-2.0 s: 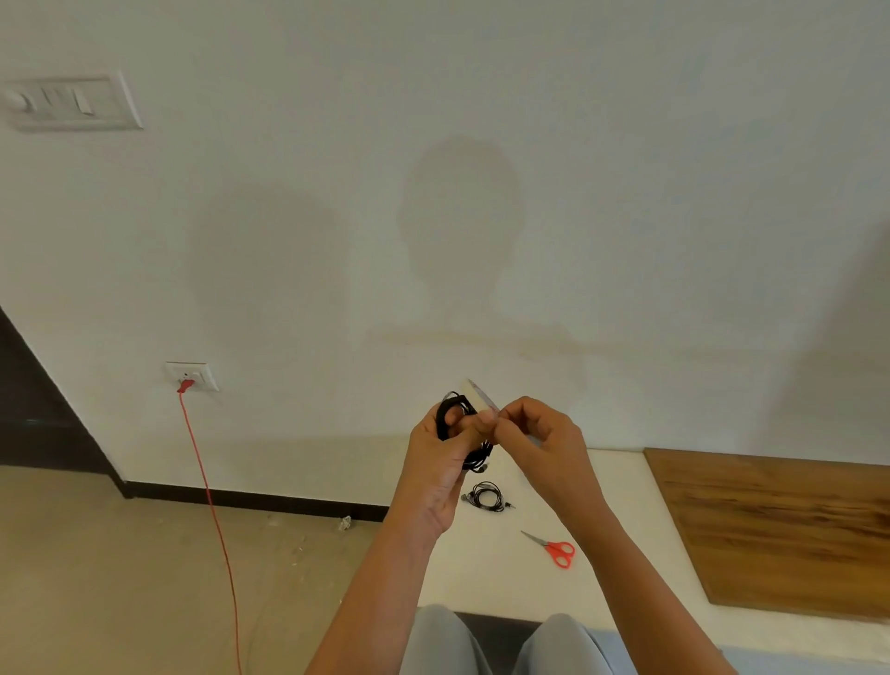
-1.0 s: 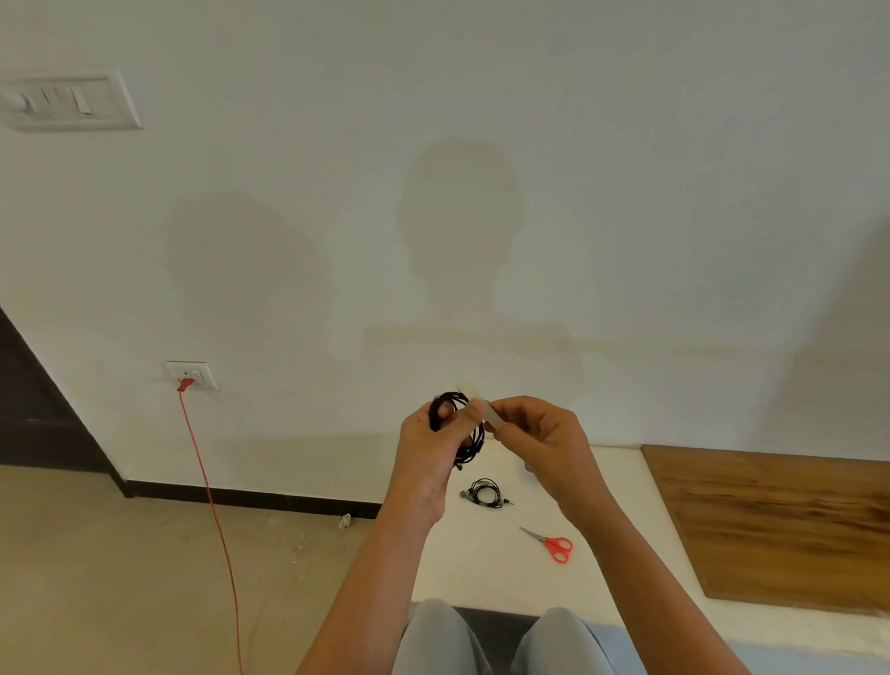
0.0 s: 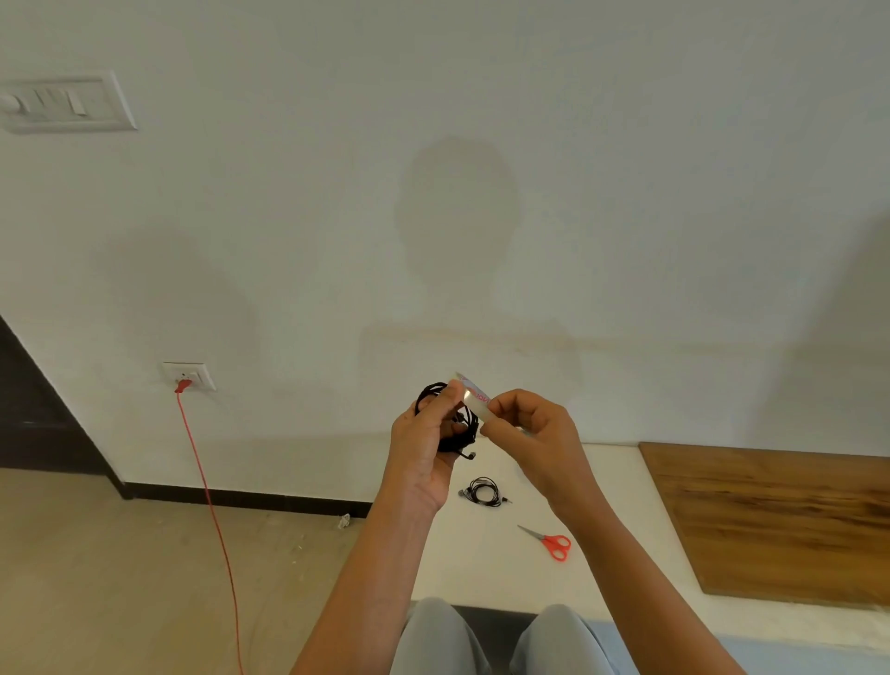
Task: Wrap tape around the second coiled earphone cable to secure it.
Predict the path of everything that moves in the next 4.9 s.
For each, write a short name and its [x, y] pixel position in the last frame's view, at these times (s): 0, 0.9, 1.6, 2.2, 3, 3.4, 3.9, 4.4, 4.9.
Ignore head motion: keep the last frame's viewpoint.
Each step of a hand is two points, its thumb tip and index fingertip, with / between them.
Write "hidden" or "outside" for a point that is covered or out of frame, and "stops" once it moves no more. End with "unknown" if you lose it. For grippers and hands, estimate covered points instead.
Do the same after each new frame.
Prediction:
coiled black earphones: [449, 420] [454, 426] [452, 436] [457, 434] [459, 425] [464, 426] [460, 432] stops
left hand: [465, 386]/[466, 388] [477, 394]/[472, 406] [456, 389]/[467, 399] [461, 388]/[472, 399] [476, 389]/[476, 398] [478, 386]/[484, 394] [457, 382]/[472, 390] [477, 386]/[481, 394] [462, 383]/[482, 386]
right hand: [483, 422]/[483, 423] [495, 432]/[480, 411] [490, 431]/[483, 423] [495, 434]/[486, 426] [494, 415]/[486, 406] [483, 401]/[492, 410] [497, 421]/[485, 416] [489, 407]/[482, 403] [501, 423]/[488, 412]

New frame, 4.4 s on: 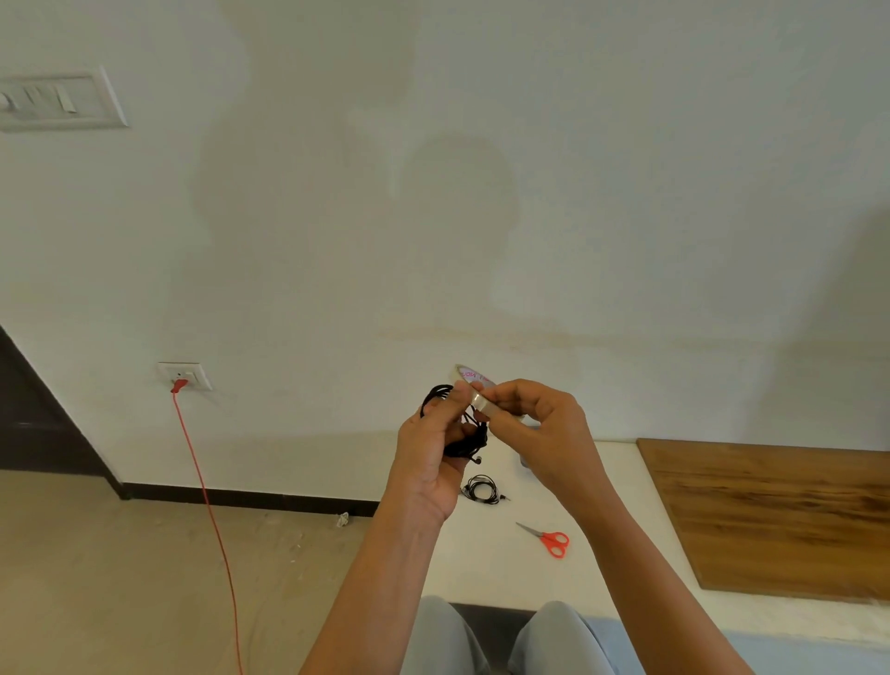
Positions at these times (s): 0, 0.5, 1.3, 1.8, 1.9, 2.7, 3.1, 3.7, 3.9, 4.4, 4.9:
roll of clear tape: [478, 392] [479, 396] [474, 397] [475, 398] [475, 399] [478, 397] [474, 399] [471, 396] [471, 401] [475, 408] [476, 419]
left hand: [472, 385]/[477, 393] [457, 381]/[478, 385] [452, 381]/[468, 384] [456, 383]/[472, 388] [456, 384]/[472, 389] [480, 386]/[469, 402] [462, 378]/[475, 385] [456, 378]/[470, 385] [455, 379]/[469, 388] [451, 378]/[465, 390] [462, 384]/[444, 414]
right hand: [485, 406]/[478, 402] [497, 422]/[484, 411] [490, 420]/[477, 410] [486, 420]/[487, 424] [488, 421]/[486, 424] [484, 404]/[484, 405] [487, 414]/[481, 402] [487, 418]/[483, 412] [497, 420]/[484, 412] [500, 422]/[482, 410] [486, 411]/[480, 403]

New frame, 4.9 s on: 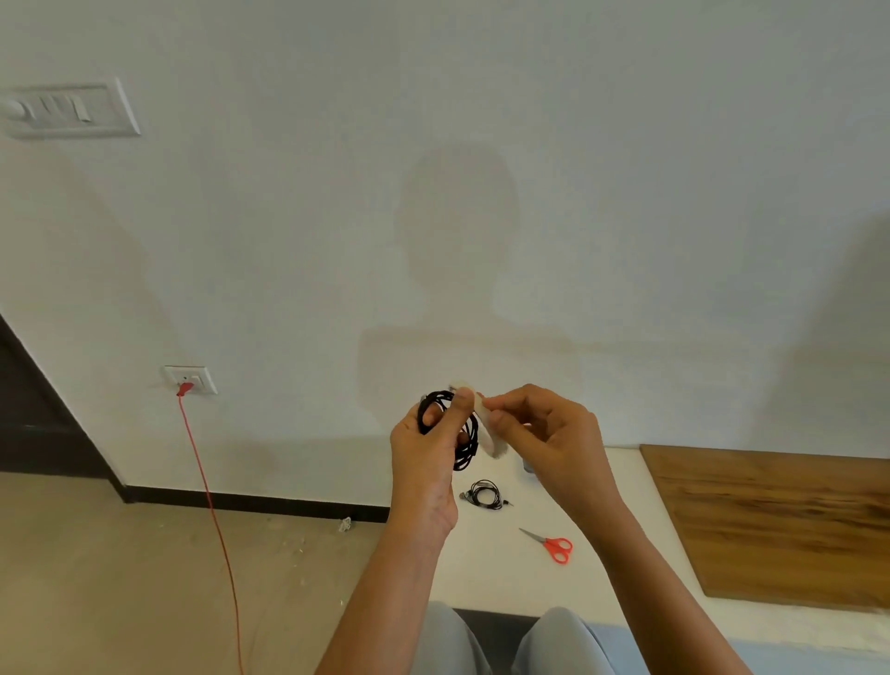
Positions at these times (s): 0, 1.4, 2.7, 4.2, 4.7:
coiled black earphones: [448, 427] [424, 411] [421, 420] [471, 440] [472, 448]
roll of clear tape: [481, 422] [458, 426] [464, 457] [481, 507] [474, 510]
left hand: [468, 388]/[450, 417] [455, 389]/[438, 427] [450, 403]/[438, 435] [513, 451]/[488, 457] [501, 475]/[491, 475]
right hand: [491, 414]/[485, 406] [488, 418]/[485, 423] [484, 436]/[487, 447] [512, 430]/[496, 429] [493, 420]/[485, 431]

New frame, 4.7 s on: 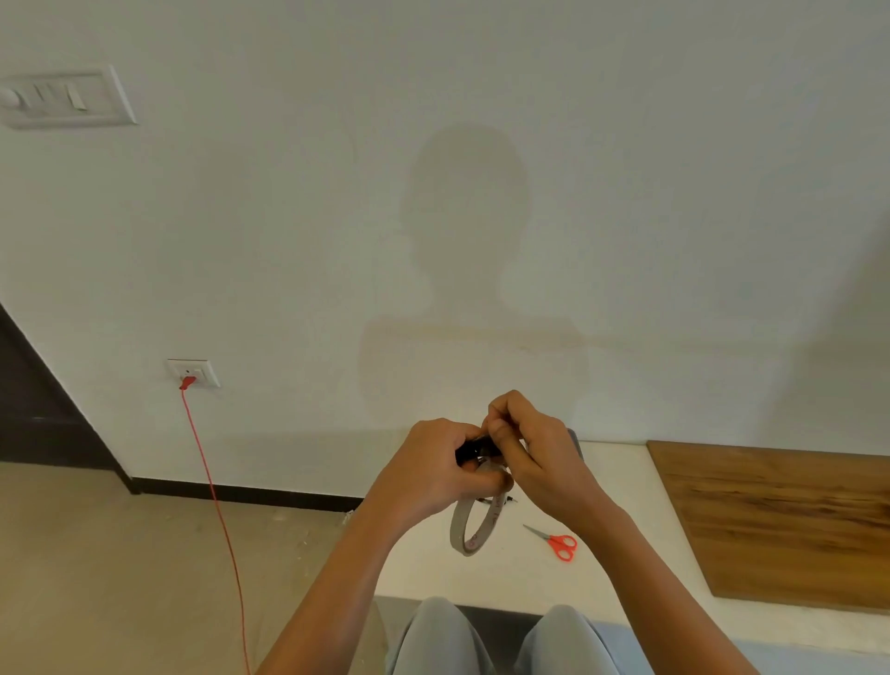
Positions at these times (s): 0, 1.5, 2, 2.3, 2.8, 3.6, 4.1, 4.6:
coiled black earphones: [476, 450] [482, 452] [488, 465] [485, 461] [454, 480] [464, 502] [467, 490] [484, 544]
roll of clear tape: [477, 514] [477, 514] [471, 523] [471, 511] [477, 501] [492, 525] [506, 551] [502, 614]
left hand: [505, 478]/[495, 478] [479, 446]/[488, 452] [487, 451]/[487, 435] [477, 444]/[472, 446] [441, 458]/[451, 472] [435, 483]/[453, 494] [455, 475]/[457, 480] [480, 536]/[481, 533]
right hand: [498, 420]/[489, 432] [486, 422]/[482, 444] [484, 449]/[481, 463] [480, 434]/[469, 455] [504, 471]/[496, 462] [506, 536]/[490, 518] [507, 582]/[495, 570] [514, 612]/[506, 611]

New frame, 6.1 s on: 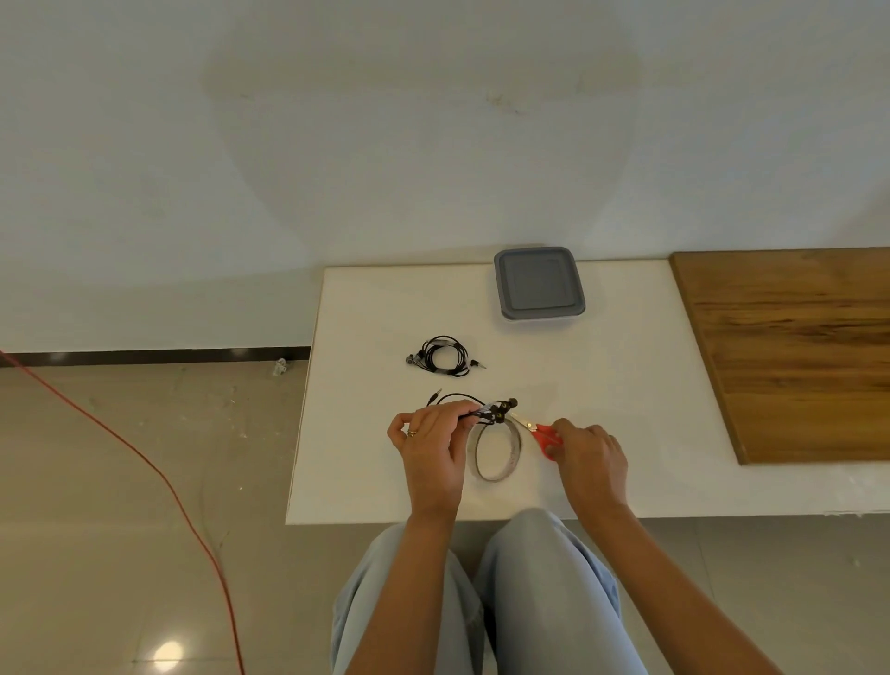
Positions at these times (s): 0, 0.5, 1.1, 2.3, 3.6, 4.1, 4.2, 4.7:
coiled black earphones: [473, 412] [480, 389] [467, 347] [454, 353] [478, 368] [473, 385] [464, 381] [442, 364]
roll of clear tape: [494, 450] [472, 419] [449, 381] [411, 421] [433, 424] [506, 462] stops
red-handled scissors: [540, 434] [541, 460] [518, 407] [487, 407] [488, 407] [497, 427] [508, 433] [528, 412]
left hand: [471, 412]/[475, 406] [472, 384]/[477, 377] [452, 330]/[464, 324] [451, 313]/[457, 317] [473, 351]/[481, 343] [473, 364]/[479, 360] [468, 361]/[474, 354] [439, 334]/[447, 330]
right hand: [552, 442]/[556, 438] [554, 481]/[549, 467] [513, 441]/[521, 394] [497, 433]/[476, 393] [501, 427]/[487, 397] [514, 442]/[498, 426] [517, 445]/[509, 433] [542, 415]/[537, 424]

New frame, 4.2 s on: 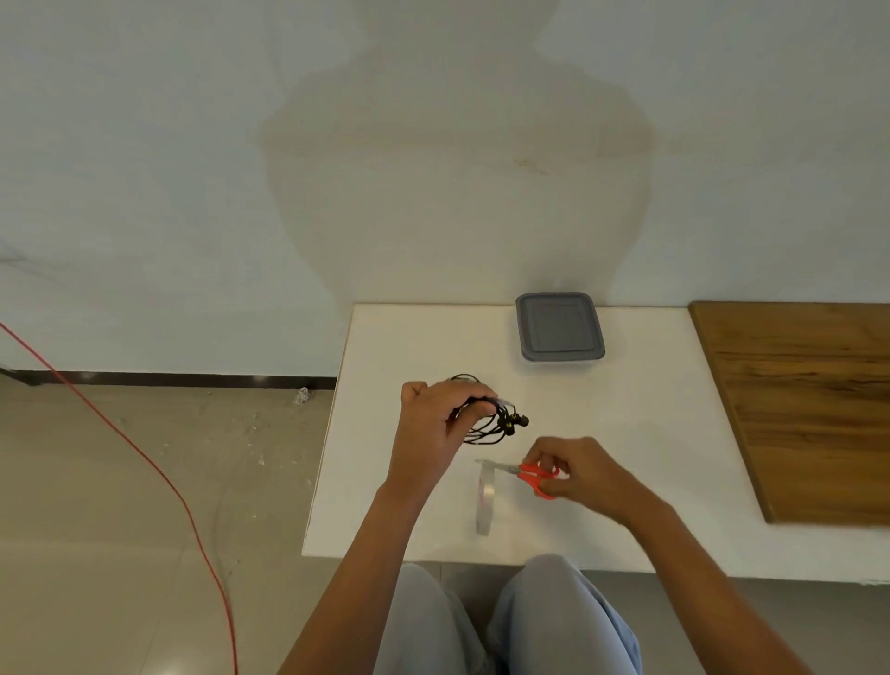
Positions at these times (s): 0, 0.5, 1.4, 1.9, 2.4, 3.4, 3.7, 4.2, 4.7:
coiled black earphones: [485, 419] [465, 402] [450, 455] [477, 551] [522, 543] [512, 562] [519, 577] [494, 611] [487, 621]
red-handled scissors: [526, 473] [546, 452] hidden hidden [606, 646] stops
left hand: [490, 399]/[496, 394] [463, 373]/[472, 370] [479, 427]/[494, 407] [527, 560]/[528, 505] [466, 469]/[513, 510] [488, 541]/[489, 541] [503, 589]/[485, 541] [500, 549]/[508, 563] [516, 540]/[508, 573]
right hand: [535, 486]/[527, 473] [561, 456]/[555, 466] [509, 409]/[452, 410] [515, 461]/[455, 454] [549, 493]/[478, 551] [485, 527]/[502, 553] [493, 529]/[497, 537] [511, 539]/[509, 574] [498, 573]/[528, 545]

